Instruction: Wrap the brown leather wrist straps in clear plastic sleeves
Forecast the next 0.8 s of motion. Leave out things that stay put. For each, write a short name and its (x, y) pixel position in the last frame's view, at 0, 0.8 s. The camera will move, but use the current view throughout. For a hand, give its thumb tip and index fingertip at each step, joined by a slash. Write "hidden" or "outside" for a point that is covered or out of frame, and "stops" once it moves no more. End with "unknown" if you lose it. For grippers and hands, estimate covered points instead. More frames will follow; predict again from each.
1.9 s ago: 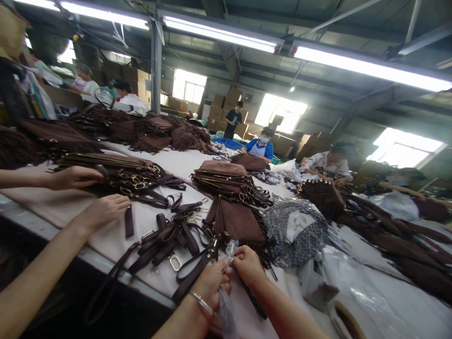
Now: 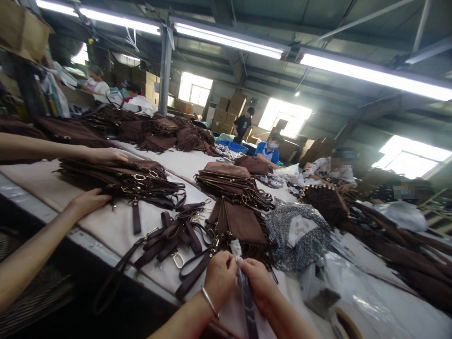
brown leather strap in clear sleeve: (247, 298) (239, 256)

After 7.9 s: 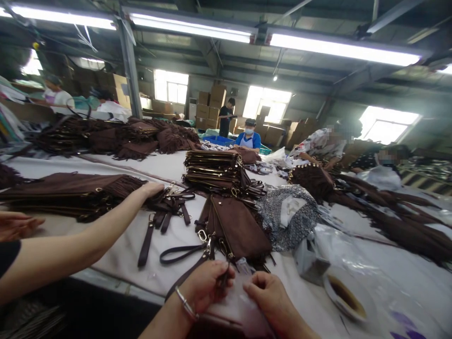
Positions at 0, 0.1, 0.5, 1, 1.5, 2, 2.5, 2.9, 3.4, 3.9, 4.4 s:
small clear plastic sleeve: (246, 299) (249, 316) (246, 317) (244, 319) (241, 316) (233, 311) (225, 284) (223, 272) (227, 267) (228, 261) (219, 257)
left hand: (232, 264)/(233, 273) (234, 265)/(235, 269) (242, 268)/(232, 275) (239, 268)/(231, 276) (239, 272)/(230, 279) (229, 282)/(223, 294) (218, 265)/(218, 274) (223, 260)/(218, 274) (228, 259)/(225, 267) (229, 258)/(228, 263) (224, 254)/(223, 262)
right hand: (246, 285)/(251, 294) (246, 293)/(250, 301) (244, 293)/(245, 302) (241, 292)/(242, 300) (241, 292)/(241, 299) (231, 277)/(232, 290) (228, 273)/(235, 285) (228, 262)/(229, 269) (241, 271)/(232, 263) (234, 261)/(232, 264) (225, 249)/(225, 253)

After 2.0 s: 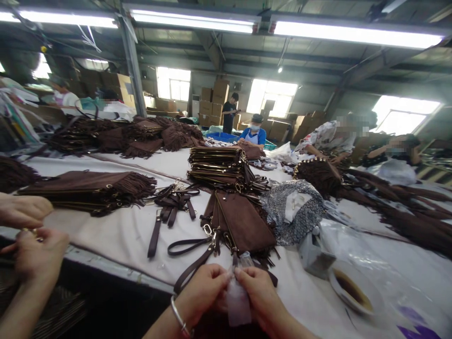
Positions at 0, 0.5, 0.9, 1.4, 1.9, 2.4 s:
small clear plastic sleeve: (237, 299) (229, 275) (228, 264) (231, 259) (232, 253) (223, 249)
left hand: (233, 273)/(227, 283) (223, 257)/(223, 265) (227, 252)/(223, 265) (232, 252)/(229, 259) (233, 250)/(233, 255) (228, 247)/(227, 254)
right hand: (235, 268)/(236, 280) (232, 264)/(239, 276) (232, 254)/(234, 261) (245, 263)/(236, 255) (238, 253)/(236, 256) (229, 242)/(229, 246)

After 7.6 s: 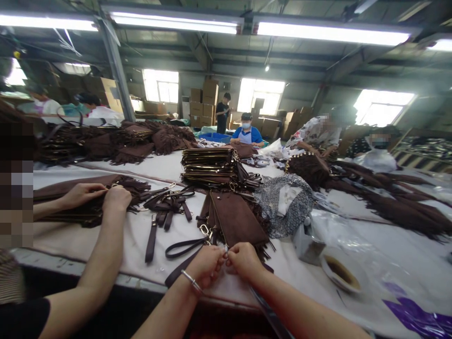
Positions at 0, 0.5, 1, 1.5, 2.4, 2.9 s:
small clear plastic sleeve: (226, 255) (224, 249) (215, 252) (217, 249) stops
left hand: (229, 249)/(226, 259) (221, 252)/(223, 261) (213, 258)/(220, 257) (216, 253)/(219, 261) (220, 253)/(222, 262) (219, 247)/(219, 258)
right hand: (231, 256)/(225, 262) (231, 245)/(230, 251) (211, 247)/(216, 245) (220, 243)/(218, 249) (221, 251)/(224, 253) (224, 257)/(222, 255)

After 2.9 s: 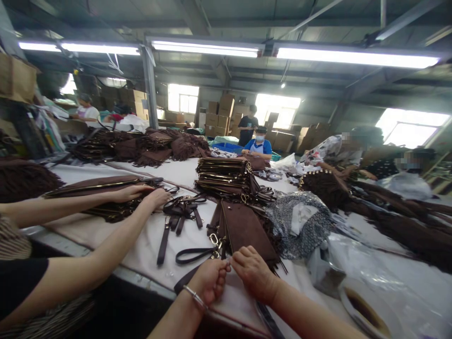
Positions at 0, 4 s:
left hand: (230, 258)/(229, 271) (241, 289)/(243, 292)
right hand: (234, 270)/(232, 268) (261, 287)/(254, 286)

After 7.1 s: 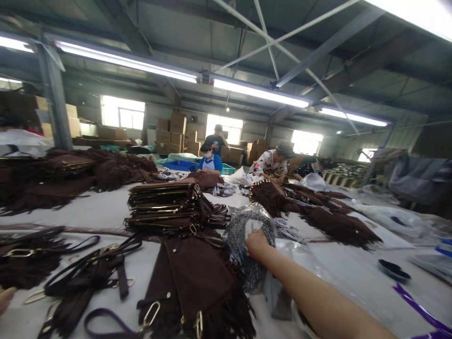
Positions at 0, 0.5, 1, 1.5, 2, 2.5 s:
clear plastic sleeve: (252, 230) (251, 233) (248, 338) outside outside outside
right hand: (246, 251)/(249, 249) (246, 246)/(250, 243) (245, 336)/(229, 326) outside outside outside

